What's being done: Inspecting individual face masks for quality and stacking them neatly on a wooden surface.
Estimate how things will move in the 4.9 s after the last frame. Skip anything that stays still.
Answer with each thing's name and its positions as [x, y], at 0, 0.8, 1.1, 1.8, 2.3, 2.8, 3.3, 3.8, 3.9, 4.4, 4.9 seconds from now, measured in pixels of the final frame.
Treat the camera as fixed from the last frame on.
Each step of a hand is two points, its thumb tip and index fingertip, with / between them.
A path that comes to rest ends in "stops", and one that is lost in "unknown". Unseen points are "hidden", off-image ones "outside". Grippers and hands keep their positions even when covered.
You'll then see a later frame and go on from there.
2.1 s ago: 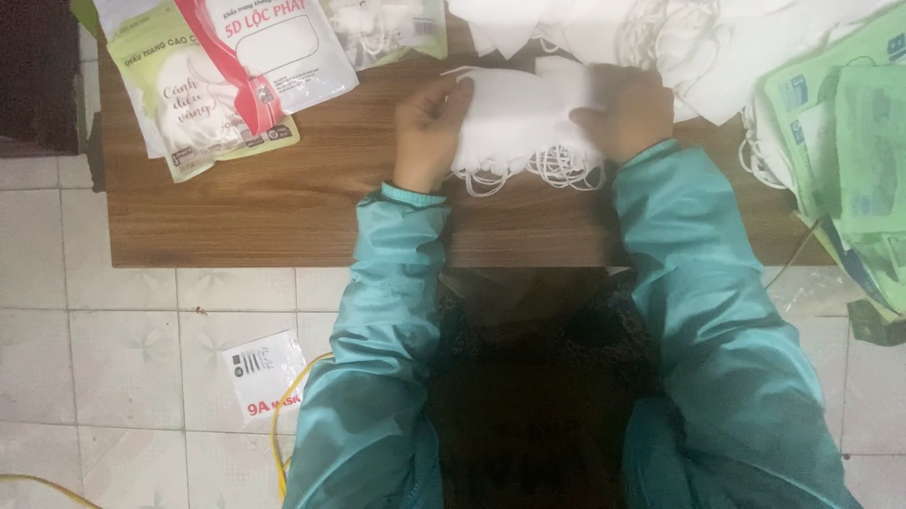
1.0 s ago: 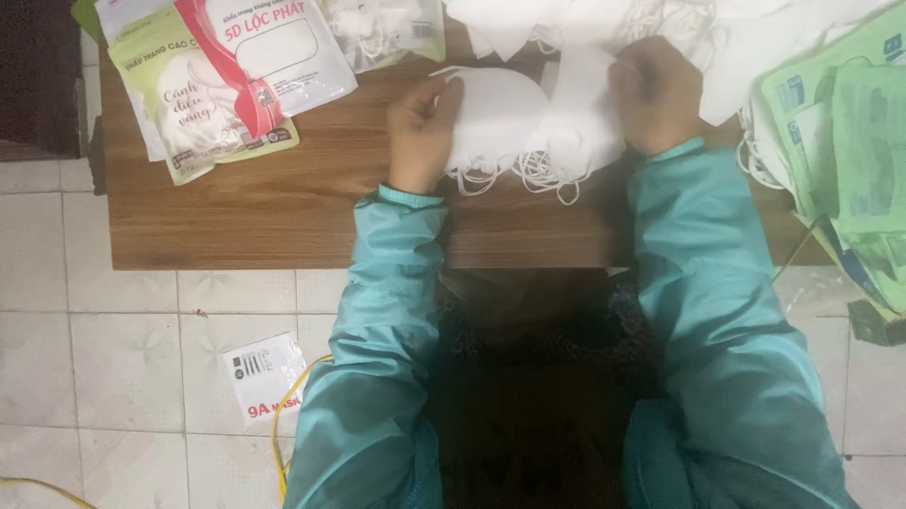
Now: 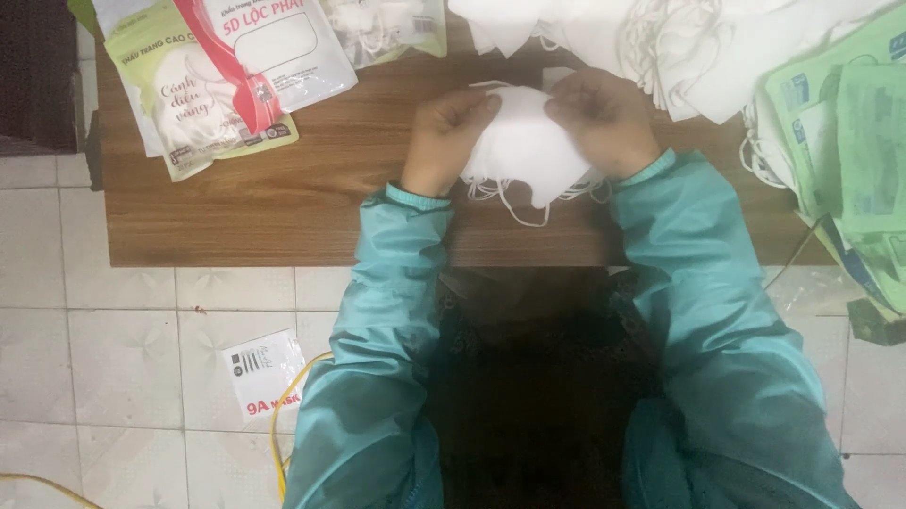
stack of white face masks: [521, 141] [493, 98] [495, 102] [491, 100] [492, 102] [488, 103] [520, 140] [523, 145] [523, 145] [524, 151] [496, 109]
white face mask: hidden hidden hidden [578, 110] [578, 110] [579, 113] [547, 143] [538, 148] [538, 148] [533, 154] hidden
left hand: [495, 103]/[498, 94] [463, 84]/[465, 71] [458, 80]/[455, 63] [452, 78]/[452, 64] [455, 79]/[454, 61] [452, 80]/[452, 64] [495, 101]/[498, 92] [498, 103]/[505, 95] [501, 105]/[505, 96] [506, 108]/[513, 100] [445, 75]/[450, 68]
right hand: [551, 107]/[552, 98] [583, 97]/[594, 78] [593, 115]/[601, 106] [620, 73]/[629, 73] [587, 111]/[596, 95] [603, 86]/[612, 75] [551, 114]/[556, 100] [540, 117]/[547, 103] [539, 121]/[547, 102] [535, 122]/[542, 107] [594, 104]/[603, 106]

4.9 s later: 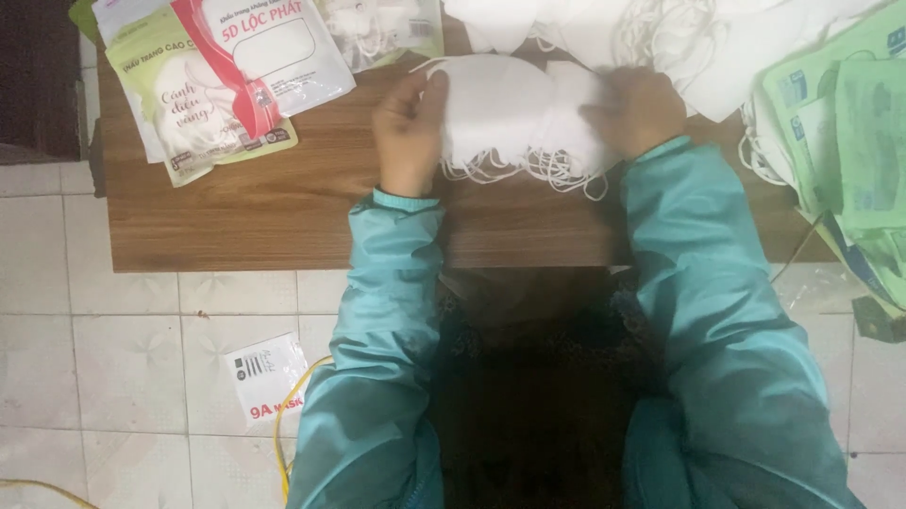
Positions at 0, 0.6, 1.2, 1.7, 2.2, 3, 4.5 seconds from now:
stack of white face masks: [493, 110] [492, 109] [504, 136] [522, 150] [499, 118] [492, 113] [512, 135]
left hand: [442, 78]/[447, 70] [442, 79]/[445, 68] [483, 101]/[482, 87] [498, 108]/[499, 98] [464, 90]/[465, 77] [452, 83]/[450, 70] [483, 104]/[482, 87]
right hand: [591, 104]/[600, 106] [620, 65]/[631, 76] [564, 99]/[566, 92] [547, 110]/[550, 100] [583, 81]/[587, 73] [594, 100]/[604, 75] [557, 99]/[556, 95]

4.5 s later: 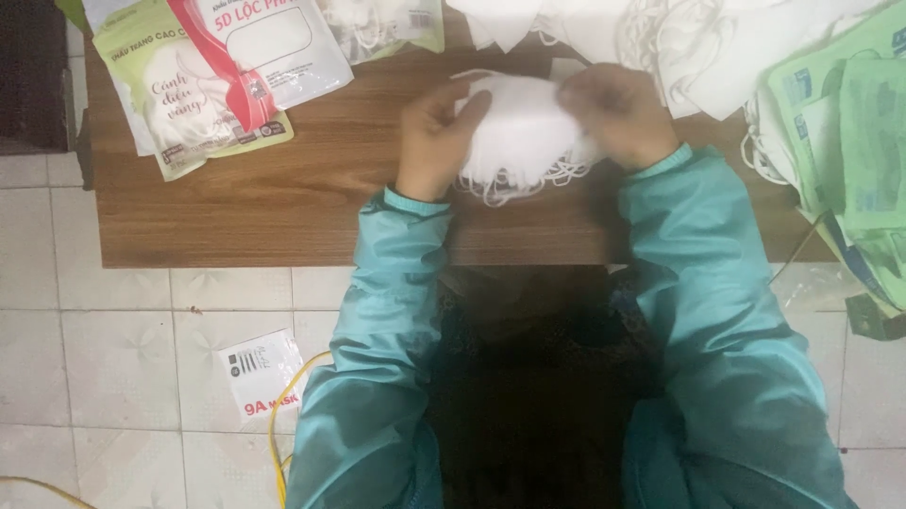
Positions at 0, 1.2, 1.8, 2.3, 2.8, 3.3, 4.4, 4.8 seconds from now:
stack of white face masks: [512, 130] [501, 110] [498, 119] [522, 136] [506, 122] [503, 123] [521, 139] [513, 133]
left hand: [484, 99]/[482, 81] [460, 81]/[457, 64] [471, 87]/[469, 72] [492, 98]/[487, 85] [469, 89]/[460, 53] [457, 91]/[473, 80] [501, 101]/[504, 94] [485, 91]/[488, 91]
right hand: [559, 95]/[557, 90] [590, 108]/[609, 104] [599, 108]/[591, 86] [545, 120]/[546, 100] [573, 72]/[608, 109] [593, 112]/[596, 71] [551, 111]/[554, 92] [564, 105]/[567, 89]

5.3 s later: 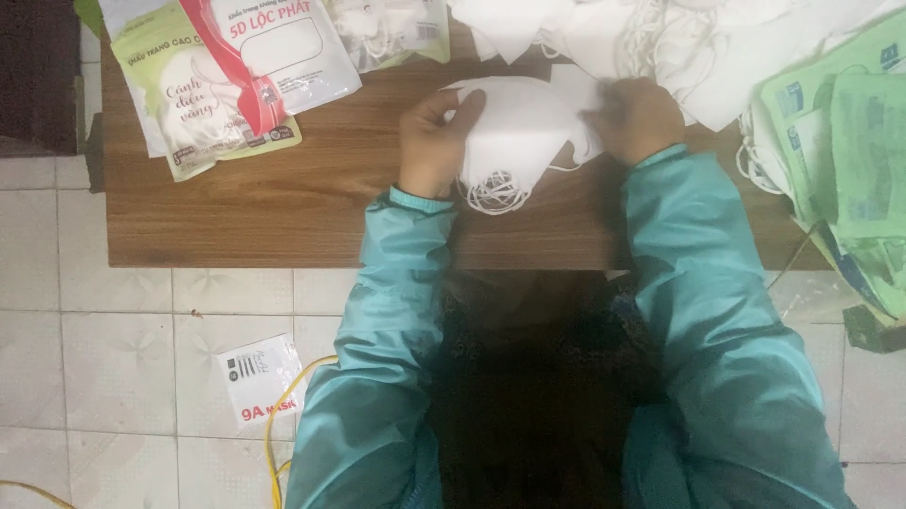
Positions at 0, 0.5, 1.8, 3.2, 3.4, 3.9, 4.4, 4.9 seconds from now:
stack of white face masks: [510, 136] [509, 134] [505, 117] [451, 84] [467, 88] [468, 97] stops
small pile of white face masks: hidden hidden hidden [525, 113] [544, 129] [518, 165] stops
left hand: [481, 97]/[481, 93] [479, 94]/[479, 90] [483, 85]/[499, 80] [386, 71]/[366, 33] [400, 73]/[405, 43] [405, 78]/[412, 54] [415, 75]/[407, 52] [420, 80]/[414, 58]
right hand: [581, 110]/[601, 106] [598, 123]/[601, 110] [549, 123]/[556, 117] [496, 171]/[509, 138] [544, 154]/[544, 115] [628, 231]/[599, 208] [560, 125]/[557, 115] [548, 141]/[554, 91]

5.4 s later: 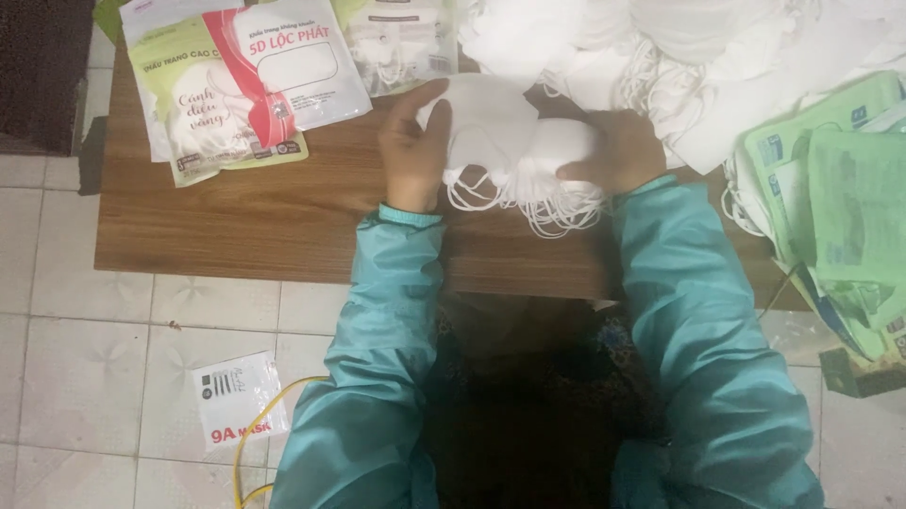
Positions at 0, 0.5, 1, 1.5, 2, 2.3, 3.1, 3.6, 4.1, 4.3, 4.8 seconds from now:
stack of white face masks: [488, 122] [488, 123] [485, 128] [499, 145] [513, 154] [523, 165] [505, 148] stops
white face mask: hidden [561, 150] [577, 139] [552, 148] [541, 152] [526, 165] hidden hidden hidden hidden hidden
left hand: [443, 104]/[442, 84] [445, 104]/[446, 86] [442, 105]/[447, 86] [488, 114]/[490, 99] [489, 115]/[493, 109] [507, 127]/[507, 123] [473, 111]/[481, 102] stops
right hand: [555, 169]/[566, 131] [555, 171]/[582, 127] [579, 157]/[597, 127] [547, 175]/[552, 110] [541, 187]/[540, 113] [511, 187]/[531, 141] [561, 171]/[555, 127] [571, 173]/[602, 166] [564, 175]/[587, 115] [561, 175]/[584, 131] [584, 153]/[603, 121]

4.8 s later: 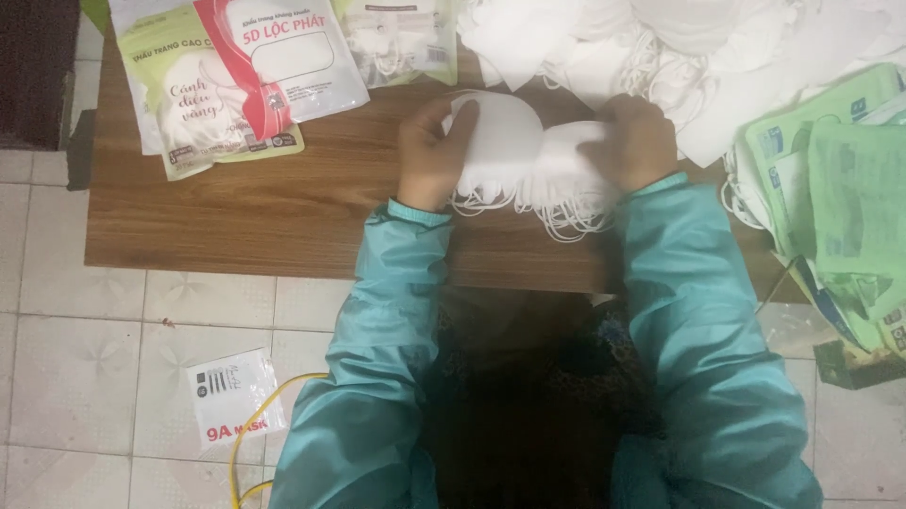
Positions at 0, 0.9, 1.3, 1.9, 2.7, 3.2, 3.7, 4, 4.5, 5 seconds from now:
stack of white face masks: [500, 141] [515, 153] [528, 158] [524, 157] [510, 146] [498, 137] [532, 165] [538, 171] [532, 162] [512, 143]
white face mask: hidden hidden hidden hidden [569, 157] [578, 167] [548, 170] [543, 173] hidden hidden
left hand: [471, 97]/[476, 97] [499, 110]/[500, 108] [511, 110]/[512, 111] [507, 113]/[509, 115] [486, 105]/[490, 103] [483, 111]/[489, 100] [521, 116]/[525, 122] [531, 123]/[530, 130] [514, 122]/[514, 124] [485, 107]/[497, 98]
right hand: [581, 147]/[601, 114] [564, 137]/[569, 127] [552, 135]/[559, 129] [551, 137]/[558, 123] [569, 154]/[589, 124] [589, 144]/[595, 125] [554, 140]/[562, 131] [540, 144]/[552, 134] [557, 125]/[567, 115] [554, 170]/[550, 90]

